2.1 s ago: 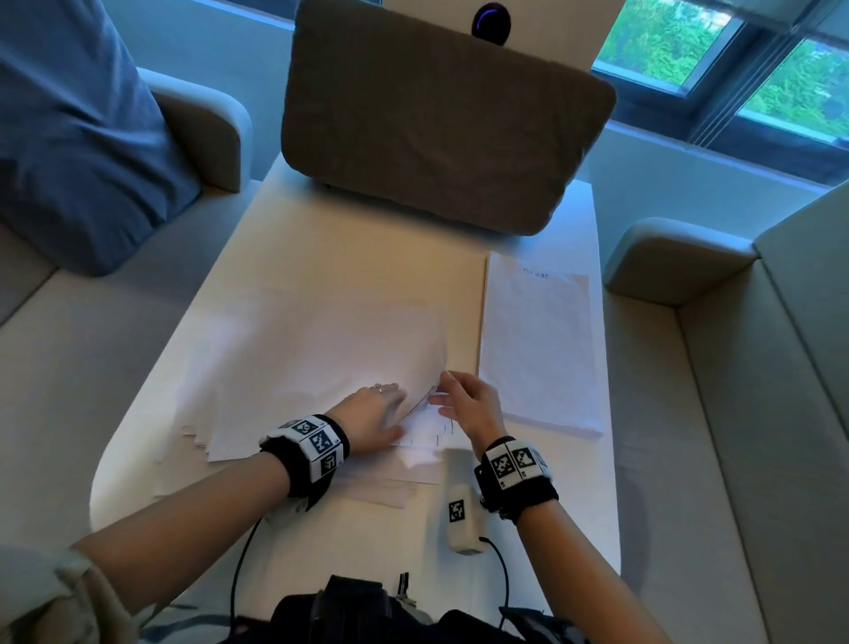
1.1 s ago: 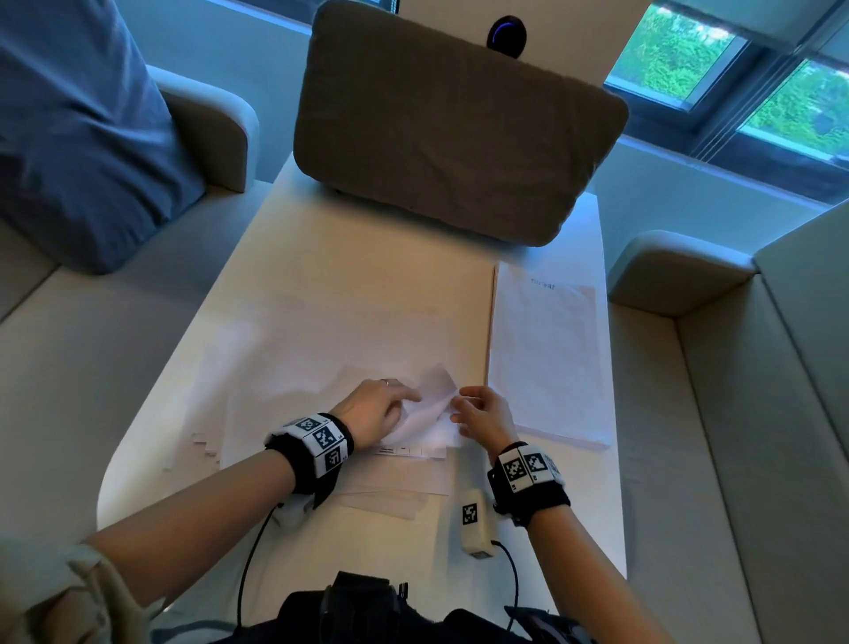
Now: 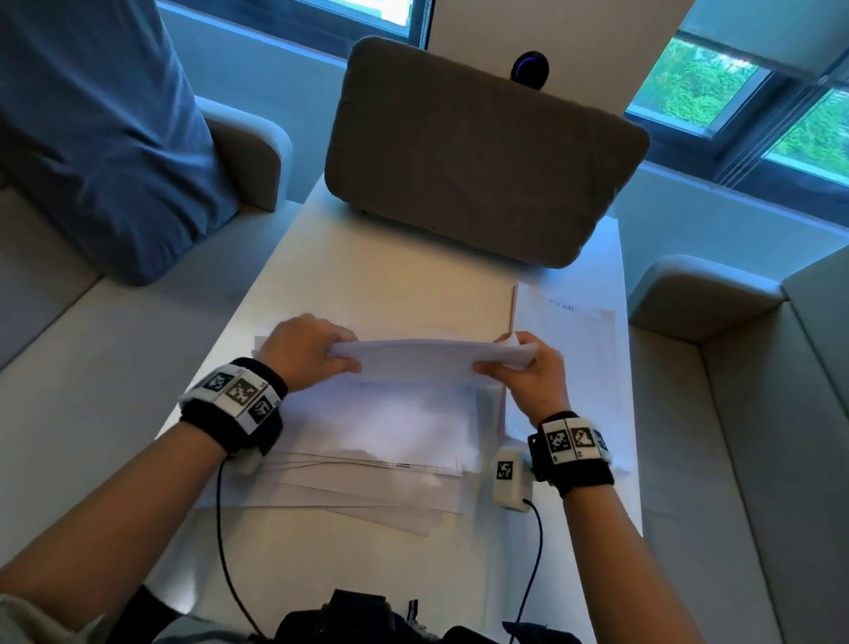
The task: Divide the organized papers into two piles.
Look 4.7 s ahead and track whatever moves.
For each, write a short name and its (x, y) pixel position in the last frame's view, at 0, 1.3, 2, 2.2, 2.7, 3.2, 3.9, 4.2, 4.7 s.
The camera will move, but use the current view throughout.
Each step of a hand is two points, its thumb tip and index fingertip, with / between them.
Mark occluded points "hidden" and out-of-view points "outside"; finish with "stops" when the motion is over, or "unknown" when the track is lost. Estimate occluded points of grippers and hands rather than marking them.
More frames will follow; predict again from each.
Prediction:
bunch of white paper sheets: (419, 361) (395, 343) (402, 350) (395, 341) (428, 280) (415, 310) (423, 308) (431, 289) (529, 332)
left hand: (363, 363)/(358, 350) (335, 337)/(312, 315) (385, 317)/(379, 301) (387, 311)/(367, 308) (392, 271)/(367, 243) (389, 261)/(360, 245) (381, 335)/(368, 317) (398, 302)/(379, 290) (492, 385)/(468, 360)
right hand: (475, 368)/(494, 353) (465, 344)/(486, 332) (423, 344)/(434, 299) (427, 314)/(424, 323) (482, 292)/(489, 283) (473, 271)/(495, 253) (443, 363)/(447, 364) (479, 363)/(467, 366) (581, 391)/(571, 398)

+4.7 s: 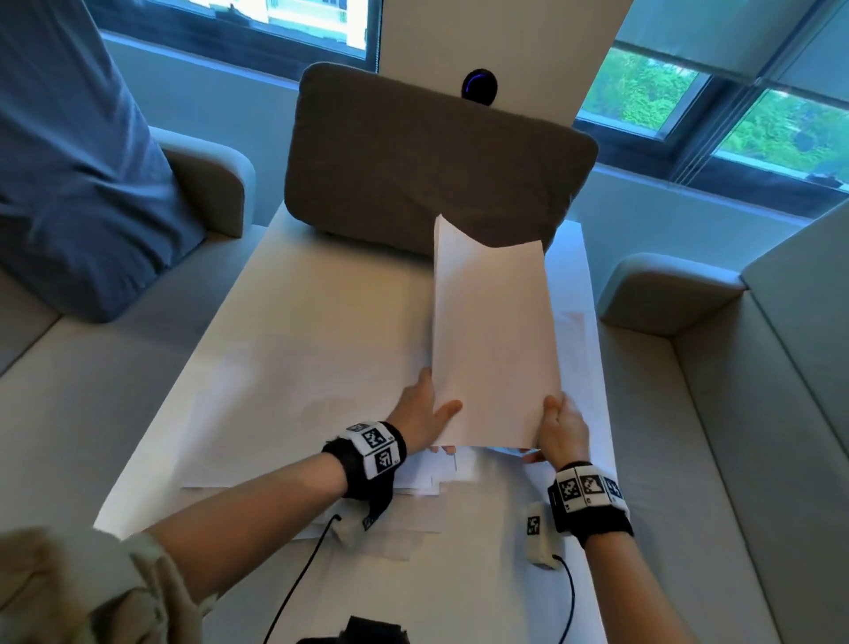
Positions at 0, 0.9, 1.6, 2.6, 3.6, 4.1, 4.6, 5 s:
bunch of white paper sheets: (494, 343) (577, 359) (574, 363) (560, 369) (517, 386) stops
left hand: (461, 399)/(437, 375) (499, 422)/(489, 418) (496, 428)/(485, 406) (473, 422)/(475, 406) (380, 456)/(389, 447) (369, 426)/(351, 453) (371, 441)/(375, 436) (380, 435)/(373, 439)
right hand: (551, 397)/(543, 404) (611, 419)/(602, 428) (608, 430)/(604, 439) (587, 425)/(590, 417) (453, 426)/(457, 426) (431, 407)/(441, 399) (410, 412)/(427, 404) (403, 425)/(426, 376)

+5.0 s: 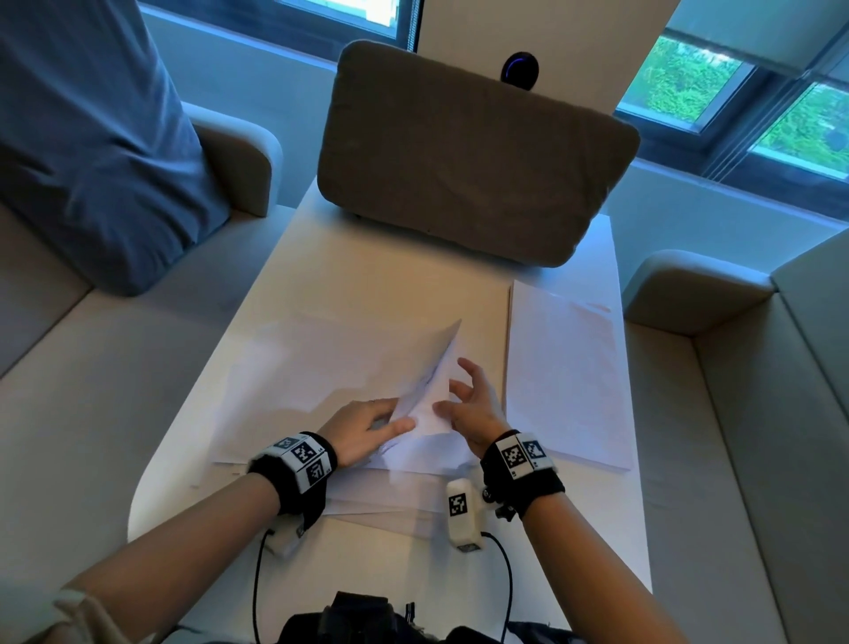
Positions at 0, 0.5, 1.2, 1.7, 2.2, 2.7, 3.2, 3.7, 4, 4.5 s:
bunch of white paper sheets: (340, 388) (374, 375) (418, 308) (420, 295) (395, 320) (394, 323) (398, 318) (410, 329) (389, 353) (391, 352)
left hand: (414, 418)/(402, 422) (384, 384)/(416, 361) (367, 301)/(361, 268) (379, 300)/(347, 268) (374, 263)/(350, 243) (369, 302)/(343, 279) (387, 314)/(345, 319) (316, 310)/(296, 286) (329, 333)/(306, 317) (326, 345)/(307, 324)
right hand: (433, 410)/(457, 363) (426, 383)/(448, 330) (458, 356)/(486, 318) (452, 324)/(471, 293) (445, 293)/(464, 274) (432, 298)/(466, 272) (439, 284)/(456, 292) (513, 323)/(521, 313) (479, 348)/(494, 338) (470, 350)/(489, 336)

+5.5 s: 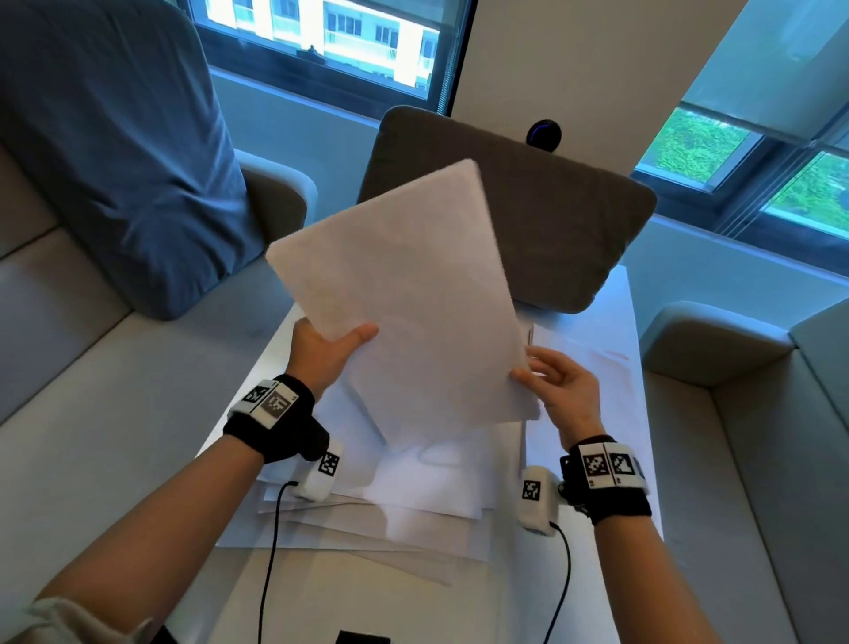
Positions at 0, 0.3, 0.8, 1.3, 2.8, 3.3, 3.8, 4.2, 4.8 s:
bunch of white paper sheets: (414, 305) (450, 320) (438, 349) (461, 349) (596, 410) (594, 412) stops
left hand: (371, 324)/(356, 314) (409, 317)/(390, 300) (409, 327)/(387, 309) (417, 340)/(403, 330) (542, 424)/(537, 411) (533, 416)/(523, 421) (542, 435)/(531, 417) (463, 484)/(473, 450) (423, 460)/(443, 432)
right hand: (514, 370)/(526, 350) (518, 337)/(521, 318) (506, 349)/(509, 328) (505, 393)/(499, 403) (642, 435)/(643, 435) (647, 446)/(641, 444) (651, 449)/(658, 441) (554, 477)/(550, 474) (494, 469)/(492, 464)

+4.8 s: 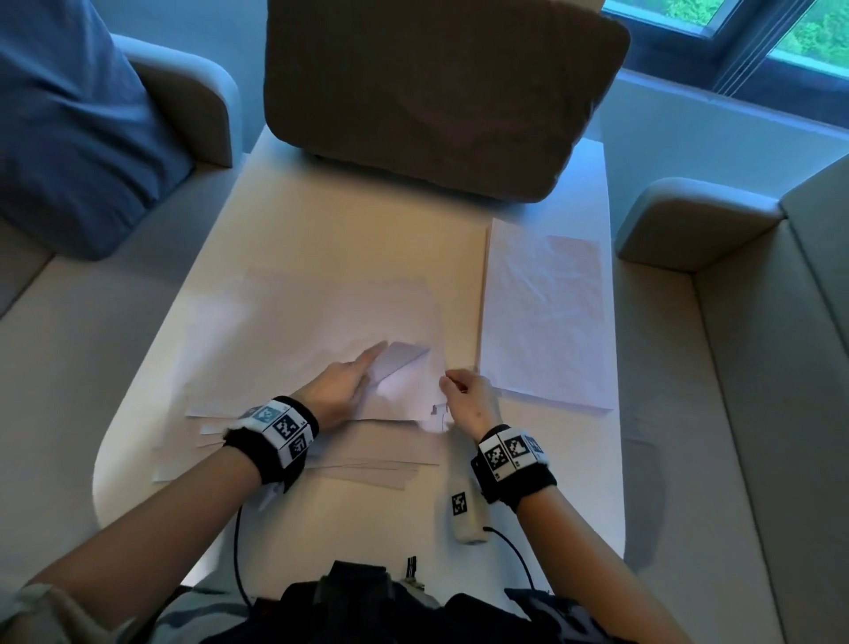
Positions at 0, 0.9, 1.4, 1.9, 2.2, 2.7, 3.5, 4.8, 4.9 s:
bunch of white paper sheets: (316, 348) (304, 350) (295, 348) (292, 347) (310, 312) (365, 244) (334, 255) (385, 252) (405, 253)
left hand: (364, 377)/(385, 346) (345, 363)/(347, 299) (357, 390)/(366, 373) (343, 379)/(358, 358) (329, 312)/(317, 253) (306, 237)/(281, 207) (264, 181)/(218, 166) (295, 309)/(258, 314) (268, 301)/(233, 303)
right hand: (444, 377)/(444, 373) (421, 356)/(418, 356) (421, 363)/(435, 356) (392, 349)/(397, 336) (415, 350)/(445, 326) (403, 275)/(421, 243) (387, 229)/(409, 189) (466, 186)/(461, 184) (506, 204)/(503, 201)

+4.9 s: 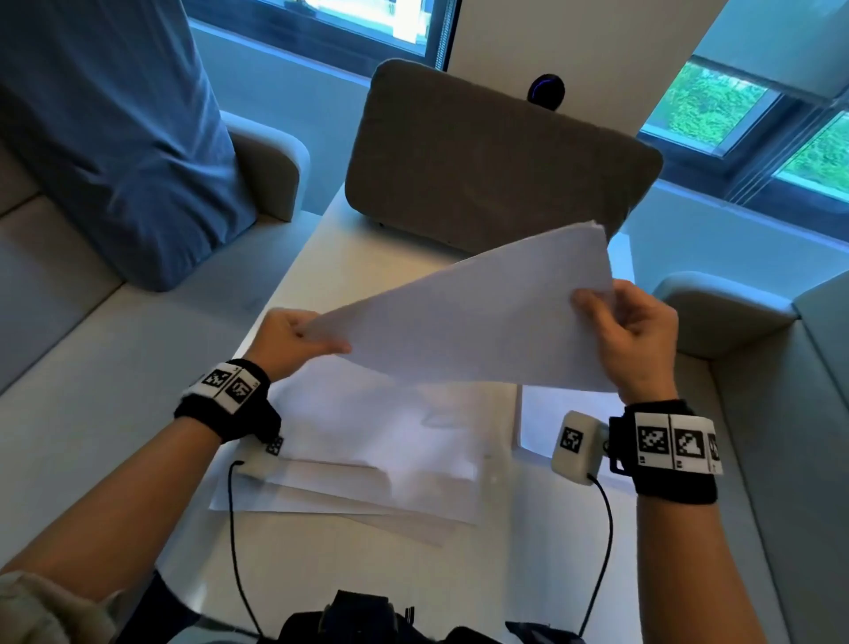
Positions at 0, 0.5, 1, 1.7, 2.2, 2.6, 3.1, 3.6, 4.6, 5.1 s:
bunch of white paper sheets: (480, 321) (445, 320) (419, 367) (406, 366) (400, 361) (394, 365) (379, 345) (428, 301) (472, 297) (467, 314)
left hand: (347, 349)/(320, 348) (349, 314)/(330, 293) (355, 346)/(331, 327) (329, 314)/(329, 304) (320, 300)/(325, 281) (324, 324)/(322, 318) (356, 293)/(348, 292) (385, 300)/(353, 258) (412, 324)/(400, 298) (408, 353)/(391, 334)
right hand: (579, 292)/(579, 291) (546, 337)/(551, 328) (501, 365)/(518, 355) (510, 349)/(516, 336) (510, 330)/(509, 327) (491, 352)/(498, 344) (436, 321)/(427, 328) (473, 319)/(479, 310) (512, 356)/(514, 345) (505, 373)/(509, 360)

